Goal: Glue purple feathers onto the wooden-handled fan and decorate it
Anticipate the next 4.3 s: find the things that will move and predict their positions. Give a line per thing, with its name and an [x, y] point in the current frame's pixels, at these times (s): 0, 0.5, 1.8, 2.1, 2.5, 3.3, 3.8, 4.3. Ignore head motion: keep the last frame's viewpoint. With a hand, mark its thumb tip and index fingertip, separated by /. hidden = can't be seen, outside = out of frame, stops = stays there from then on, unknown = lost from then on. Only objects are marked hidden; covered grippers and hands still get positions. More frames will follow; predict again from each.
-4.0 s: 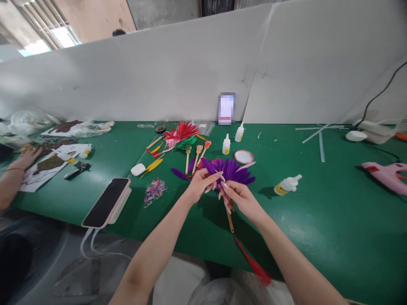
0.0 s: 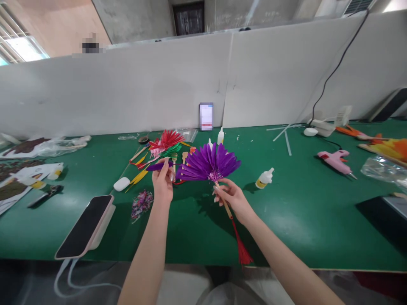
purple feather fan with wooden handle and red tassel: [212, 169] [212, 172] [211, 181] [211, 181] [210, 182] stops
single purple feather: [157, 167] [158, 166] [217, 158] [218, 159] [215, 159] hidden hidden hidden
left hand: [170, 163]/[168, 160] [170, 162]/[169, 160] [223, 164]/[216, 163] [223, 166]/[214, 166] [221, 166]/[213, 159] [220, 156]/[212, 159] [222, 160]/[213, 161] [222, 162]/[213, 162]
right hand: [217, 188]/[218, 182] [217, 188]/[217, 180] [215, 191]/[213, 191] [214, 191]/[212, 193] [214, 192]/[212, 194] stops

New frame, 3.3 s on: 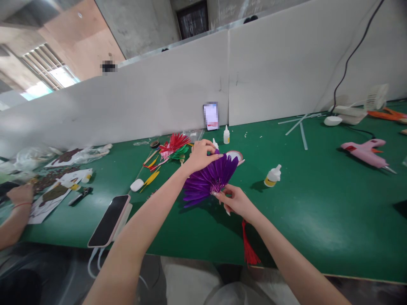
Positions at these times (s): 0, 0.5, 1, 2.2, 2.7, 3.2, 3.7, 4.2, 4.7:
left hand: [222, 156]/[214, 159] [224, 159]/[216, 160] [225, 161]/[215, 162] [222, 155]/[217, 159] [219, 154]/[215, 157] [219, 156]/[217, 160] [225, 170]/[223, 163] stops

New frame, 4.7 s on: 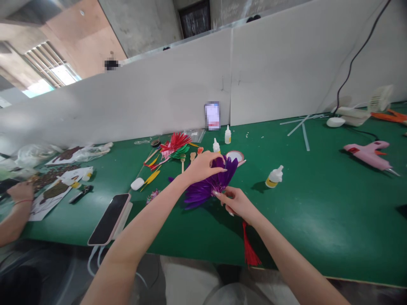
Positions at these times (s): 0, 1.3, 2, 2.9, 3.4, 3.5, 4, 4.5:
left hand: [226, 171]/[225, 164] [222, 162]/[228, 161] [223, 164]/[230, 165] [225, 165]/[233, 166] [225, 166]/[233, 165] [225, 166]/[232, 165] [226, 167]/[234, 164] [227, 164]/[227, 164]

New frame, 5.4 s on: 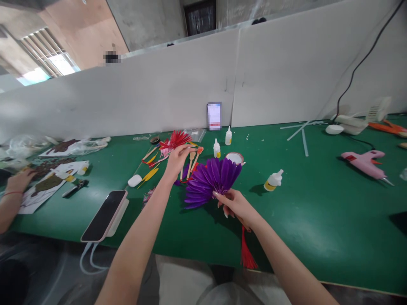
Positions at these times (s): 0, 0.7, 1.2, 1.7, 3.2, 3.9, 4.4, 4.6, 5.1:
purple feather fan with wooden handle and red tassel: [213, 184] [216, 181] [216, 182] [216, 182] [217, 182] [218, 177] [220, 179] [221, 180] [217, 182]
single purple feather: [177, 182] [177, 182] [177, 182] [177, 182] [177, 182] [182, 166] [205, 167] [208, 167] [210, 166]
left hand: [191, 149]/[194, 147] [187, 162]/[193, 162] [212, 159]/[213, 161] [211, 160]/[212, 162] [173, 182]/[172, 178] [184, 159]/[181, 161] [213, 172]/[215, 167] [212, 170]/[214, 166] [216, 170]/[214, 168]
right hand: [215, 192]/[216, 197] [221, 183]/[222, 198] [221, 184]/[221, 198] [218, 186]/[222, 197] [221, 182]/[223, 197] [223, 180]/[221, 194] [217, 190]/[220, 195] [216, 195]/[219, 196] [214, 198]/[218, 197]

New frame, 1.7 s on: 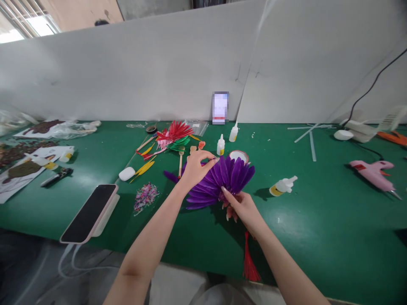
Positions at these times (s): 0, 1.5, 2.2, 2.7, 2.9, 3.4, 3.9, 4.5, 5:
single purple feather: [170, 176] [170, 176] [186, 165] [216, 170] [219, 171] [221, 169] hidden hidden hidden
left hand: [217, 159]/[217, 161] [171, 178]/[169, 173] [185, 155]/[182, 157] [219, 173]/[222, 167] [218, 171]/[221, 166] [223, 172]/[219, 168] [227, 165]/[223, 163] [228, 170]/[225, 165] [224, 165]/[224, 153]
right hand: [223, 189]/[225, 200] [227, 185]/[227, 201] [230, 183]/[225, 197] [222, 194]/[223, 198] [221, 200]/[223, 199] [219, 204]/[222, 200] [219, 202]/[220, 203] [218, 200]/[219, 203] [220, 195]/[219, 200]

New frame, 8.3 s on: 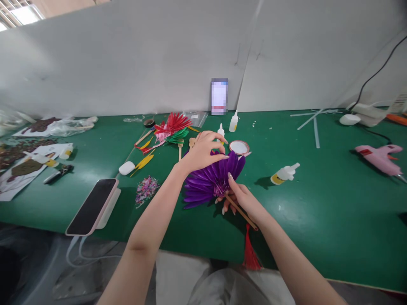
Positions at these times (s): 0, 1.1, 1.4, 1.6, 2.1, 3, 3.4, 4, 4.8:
purple feather fan with wooden handle and red tassel: [216, 180] [215, 181] [215, 181] [214, 182] [214, 183] [214, 181] [214, 180] [214, 180] [233, 171]
left hand: [227, 157]/[223, 158] [228, 161]/[229, 156] [229, 164]/[228, 159] [230, 166]/[229, 160] [231, 167]/[230, 159] [229, 164]/[232, 149] [225, 152]/[222, 151] [228, 161]/[223, 159] [198, 152]/[197, 148]
right hand: [227, 176]/[220, 197] [228, 175]/[222, 198] [226, 175]/[222, 198] [221, 181]/[219, 197] [218, 185]/[218, 196] [218, 184]/[218, 196] [218, 184]/[218, 196] [218, 184]/[218, 195] [239, 169]/[234, 187]

